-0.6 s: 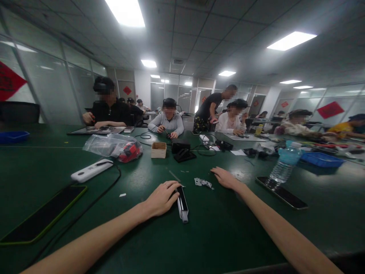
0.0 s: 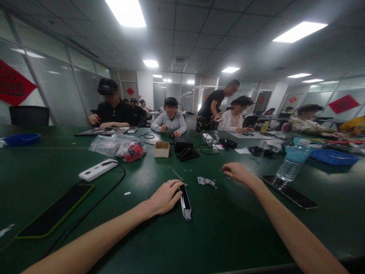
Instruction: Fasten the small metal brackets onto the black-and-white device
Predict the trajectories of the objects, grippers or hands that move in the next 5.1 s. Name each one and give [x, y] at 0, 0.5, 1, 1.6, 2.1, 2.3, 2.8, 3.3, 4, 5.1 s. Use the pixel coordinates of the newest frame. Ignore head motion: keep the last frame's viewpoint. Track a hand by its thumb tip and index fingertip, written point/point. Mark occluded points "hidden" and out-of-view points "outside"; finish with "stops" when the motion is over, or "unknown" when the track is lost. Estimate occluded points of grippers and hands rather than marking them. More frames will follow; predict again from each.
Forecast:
left hand: [183, 192]/[186, 185] [178, 189]/[181, 184] [176, 189]/[180, 187] stops
right hand: [225, 174]/[222, 173] [226, 179]/[227, 180] [191, 184]/[190, 186] [188, 188]/[188, 187] [194, 185]/[191, 181] [207, 183]/[207, 181] [210, 177]/[207, 177] [207, 180]/[207, 179] [190, 188]/[188, 187] [203, 178]/[204, 176]

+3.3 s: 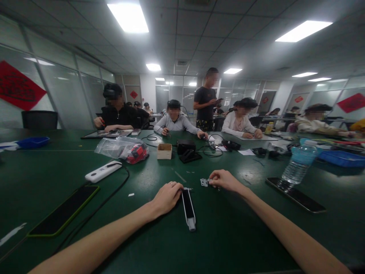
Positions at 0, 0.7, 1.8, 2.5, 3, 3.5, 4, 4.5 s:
bunch of small metal brackets: [206, 183] [206, 183] [205, 183] [218, 172] [225, 173] [227, 181] hidden hidden
right hand: [210, 182]/[210, 181] [193, 189]/[190, 189] [205, 180]/[207, 178] [219, 169]/[219, 172] [224, 171]/[226, 178] [230, 177]/[230, 178] [219, 181]/[218, 182] [217, 181]/[217, 183]

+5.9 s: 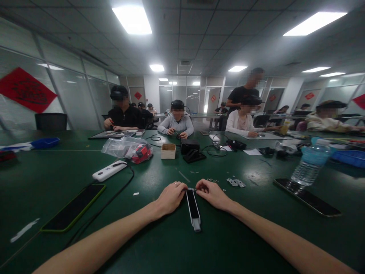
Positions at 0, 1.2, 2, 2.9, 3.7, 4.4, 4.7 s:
right hand: [197, 191]/[196, 190] [195, 192]/[194, 191] [196, 192]/[195, 191] [196, 193]/[196, 191] [217, 180]/[215, 181] [218, 181]/[219, 184] [220, 182]/[221, 184]

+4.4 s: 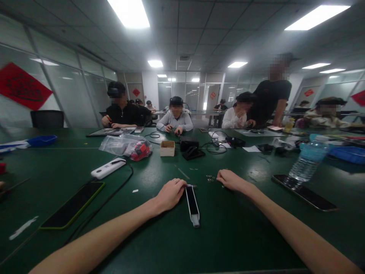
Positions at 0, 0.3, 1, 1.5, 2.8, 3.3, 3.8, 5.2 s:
right hand: [217, 178]/[218, 180] [219, 178]/[220, 181] [223, 182]/[220, 183] [220, 183]/[221, 186] [198, 187]/[194, 186] [196, 188]/[193, 184] [195, 189]/[193, 186] [194, 189]/[192, 187]

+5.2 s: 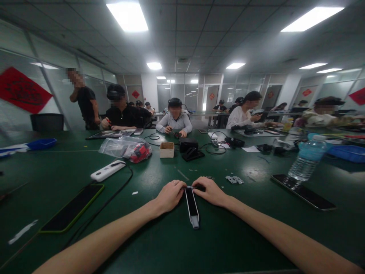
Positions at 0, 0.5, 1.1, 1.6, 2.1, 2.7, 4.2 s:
right hand: [194, 190]/[192, 188] [196, 188]/[195, 183] [214, 178]/[213, 178] [215, 180]/[215, 183] [215, 181]/[215, 183] [197, 187]/[196, 188] [196, 189]/[194, 187]

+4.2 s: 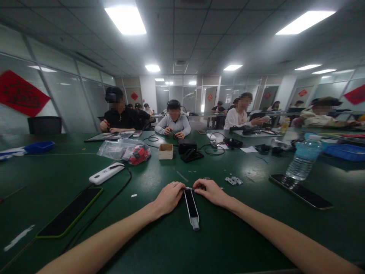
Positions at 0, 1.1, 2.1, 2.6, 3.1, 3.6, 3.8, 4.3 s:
left hand: [182, 191]/[186, 190] [183, 191]/[186, 190] [182, 192]/[186, 190] [185, 195]/[187, 189] [188, 196]/[188, 193] [179, 191]/[178, 190] stops
right hand: [195, 190]/[194, 189] [210, 178]/[207, 178] [212, 182]/[210, 183] [201, 182]/[200, 184] [188, 193]/[188, 195] [195, 187]/[194, 186] [194, 188]/[194, 189] [195, 189]/[193, 189]

